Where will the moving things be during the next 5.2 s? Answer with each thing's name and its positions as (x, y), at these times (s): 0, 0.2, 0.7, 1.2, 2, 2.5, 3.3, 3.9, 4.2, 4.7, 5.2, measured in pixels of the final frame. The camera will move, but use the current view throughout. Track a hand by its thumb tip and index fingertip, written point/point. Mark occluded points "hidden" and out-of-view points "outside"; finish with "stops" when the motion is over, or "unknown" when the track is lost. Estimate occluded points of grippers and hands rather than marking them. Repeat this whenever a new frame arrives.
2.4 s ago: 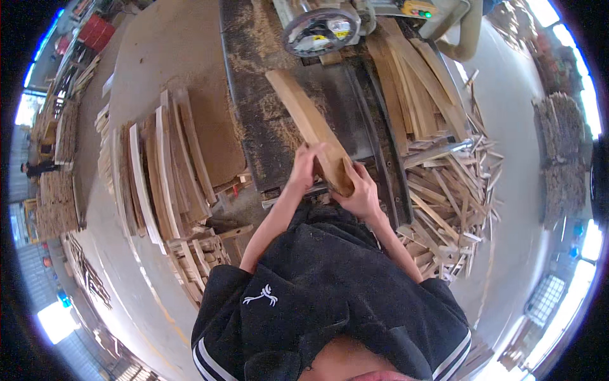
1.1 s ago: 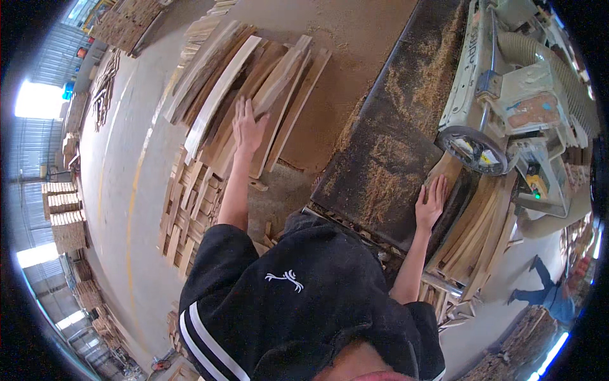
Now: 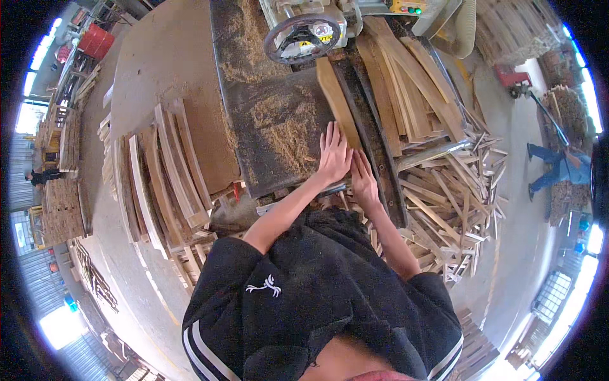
wavy-edged wooden plank: (340, 110) (335, 98) (324, 73) (327, 73) (327, 73) (327, 73) (327, 73) hidden hidden hidden hidden
narrow tan wooden plank: (172, 164) (172, 164) (158, 164) (174, 147) (350, 157) (344, 145) (348, 137) (344, 101) (329, 83) (319, 72) (315, 68)
thin brown wooden strip: (191, 154) (191, 154) (191, 154) (191, 154) (191, 154) (191, 154) (191, 154) (191, 154) (191, 154) (191, 154) (219, 139)
left hand: (348, 149)/(340, 129) (340, 135)/(333, 116) (183, 171)/(166, 172) (226, 148)/(232, 139) (352, 171)/(342, 153) (355, 168)/(339, 144) (348, 174)/(332, 152) (355, 142)/(335, 121) (341, 123)/(325, 103) (203, 167)/(184, 163) (227, 148)/(216, 145)
right hand: (352, 173)/(353, 156) (347, 155)/(345, 139) (335, 106)/(331, 92) (288, 119)/(295, 103) (364, 227)/(377, 202) (358, 214)/(372, 192) (349, 201)/(365, 177) (345, 162)/(351, 144) (340, 133)/(338, 118) (330, 92)/(327, 82) (276, 135)/(277, 118)

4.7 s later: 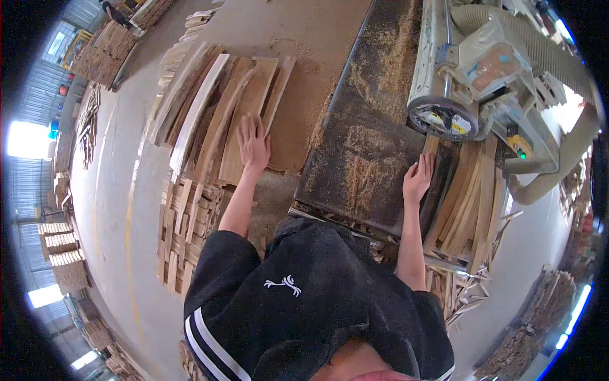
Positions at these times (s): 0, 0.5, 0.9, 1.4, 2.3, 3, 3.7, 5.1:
thin brown wooden strip: (277, 95) (304, 124) (372, 159) (424, 174) (433, 147) hidden hidden hidden
wide flat wooden board: (247, 116) (247, 116) (247, 116) (247, 116) (259, 120) (373, 178) (421, 162) hidden
rough-edged wooden plank: hidden hidden hidden hidden hidden (241, 128) (241, 128) (407, 204)
left hand: (269, 134)/(256, 117) (306, 138)/(296, 126) (369, 197)/(368, 183) (410, 203)/(415, 201) (271, 132)/(242, 120) (369, 202)/(370, 196) (294, 137)/(285, 126) (394, 230)/(391, 216)
right hand: (418, 162)/(422, 153) (356, 165)/(367, 151) (358, 223)/(380, 201) (397, 227)/(407, 207) (411, 155)/(422, 145) (354, 239)/(391, 221) (402, 189)/(413, 179) (372, 251)/(392, 235)

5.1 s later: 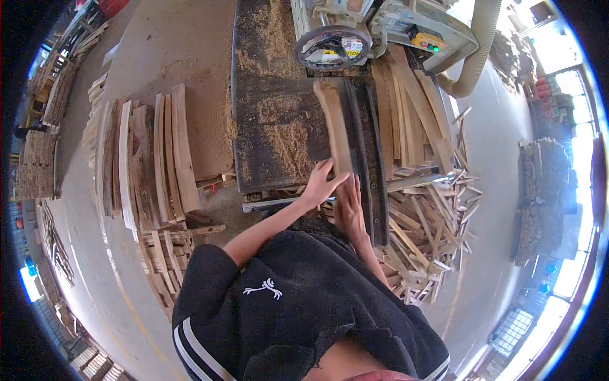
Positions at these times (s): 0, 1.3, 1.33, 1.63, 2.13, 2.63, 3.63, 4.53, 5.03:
rough-edged wooden plank: (337, 138) (327, 85) (327, 85) (327, 85) hidden hidden hidden hidden hidden
pale-edged wooden plank: (184, 148) (212, 138) (216, 135) (268, 128) (342, 120) (339, 99) (335, 80) hidden hidden
slim light wooden plank: (160, 157) (160, 157) (160, 157) (160, 157) (160, 157) (160, 157) (290, 135) (343, 106) (339, 89)
slender brown wooden strip: (172, 155) (172, 155) (172, 155) (172, 155) (172, 155) (172, 155) (172, 155) (172, 155) (208, 128)
left hand: (345, 173)/(337, 163) (213, 144)/(210, 138) (213, 144)/(217, 133) (283, 146)/(285, 138) (350, 140)/(344, 138) (184, 144)/(164, 143) (294, 148)/(296, 148) (226, 135)/(213, 128) (212, 135)/(211, 131)
right hand: (339, 203)/(346, 178) (291, 119)/(297, 107) (278, 135)/(281, 118) (304, 193)/(312, 156) (344, 185)/(347, 167) (342, 128)/(343, 117) (311, 187)/(325, 163) (344, 137)/(345, 123) (318, 109)/(321, 100)

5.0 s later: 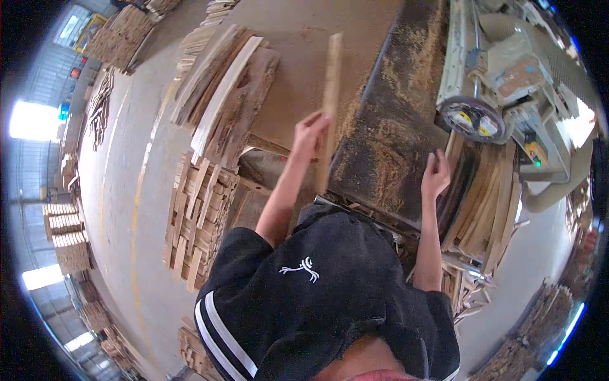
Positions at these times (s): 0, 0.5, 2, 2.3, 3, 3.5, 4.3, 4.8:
slim light wooden plank: (454, 150) (449, 139) hidden hidden hidden hidden hidden hidden
slender brown wooden strip: (329, 112) (496, 250) hidden hidden hidden hidden hidden hidden
white-edged wooden plank: (221, 93) (214, 99) (438, 169) (445, 156) (447, 138) hidden hidden hidden
reddish narrow wooden plank: hidden hidden (226, 117) (226, 117) (226, 111) (376, 140) (448, 163) (452, 147)
left hand: (328, 120)/(326, 114) (240, 92)/(221, 84) (425, 200)/(427, 178) (398, 154)/(400, 135) (231, 113)/(224, 111) (375, 142)/(383, 144) (399, 166)/(400, 155) (356, 37)/(351, 39)
right hand: (428, 156)/(434, 149) (470, 241)/(470, 247) (407, 212)/(422, 203) (427, 177)/(436, 170) (442, 144)/(445, 136) (367, 198)/(389, 177) (424, 205)/(431, 187) (436, 164)/(441, 156)

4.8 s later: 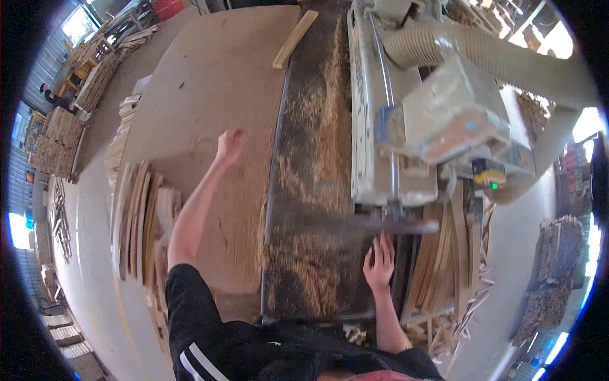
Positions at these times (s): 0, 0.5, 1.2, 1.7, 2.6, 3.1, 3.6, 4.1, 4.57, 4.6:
smooth pale wooden slat: (295, 38) (297, 38) (322, 277) (379, 286) (387, 235) (381, 227) hidden hidden hidden hidden
wide bark-faced wooden slab: (167, 238) (167, 238) (167, 238) (167, 238) (173, 240) (195, 255) (241, 293) (324, 307) (370, 278) (369, 276)
left hand: (249, 133)/(246, 134) (288, 65)/(284, 66) (320, 269)/(333, 273) (378, 314)/(373, 284) (186, 253)/(155, 247) (196, 283)/(196, 287) (254, 316)/(265, 305) (307, 299)/(316, 285) (366, 307)/(358, 278) (367, 305)/(359, 276)
right hand: (372, 250)/(376, 240) (340, 267)/(340, 261) (345, 314)/(356, 303) (362, 324)/(353, 323) (393, 240)/(382, 247) (328, 271)/(324, 271) (300, 324)/(280, 321) (352, 352)/(357, 344) (357, 324)/(347, 326) (357, 323)/(345, 327)

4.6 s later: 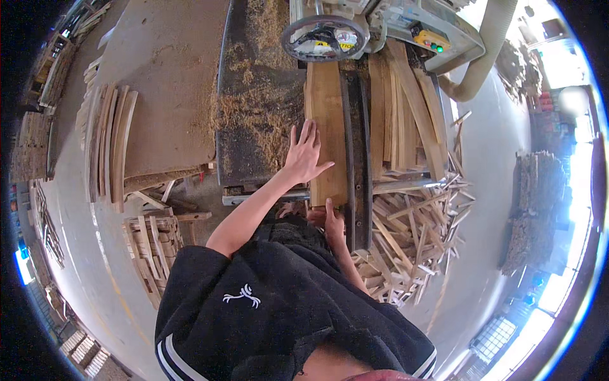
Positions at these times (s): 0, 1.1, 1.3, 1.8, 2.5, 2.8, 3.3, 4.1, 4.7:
wide bark-faced wooden slab: (327, 133) (343, 83) (335, 73) hidden hidden hidden hidden hidden hidden
bunch of wooden planks: (109, 143) (109, 143) (111, 139) (113, 145) (154, 143) (164, 140) stops
broad rough-faced wooden board: hidden (103, 142) (106, 141) (111, 144) (148, 132) (182, 131) (313, 146) (336, 106) (337, 85)
left hand: (332, 165)/(316, 133) (85, 140)/(77, 145) (99, 140)/(97, 135) (109, 121)/(113, 143) (171, 125)/(141, 116) (183, 122)/(178, 115) (316, 149)/(295, 130) (242, 112)/(217, 92) (181, 137)/(166, 130)
right hand: (329, 201)/(318, 209) (354, 97)/(343, 105) (338, 94)/(323, 98) (270, 95)/(266, 99) (308, 144)/(300, 143) (306, 149)/(303, 144) (321, 205)/(336, 183) (336, 146)/(329, 155) (335, 97)/(327, 105)

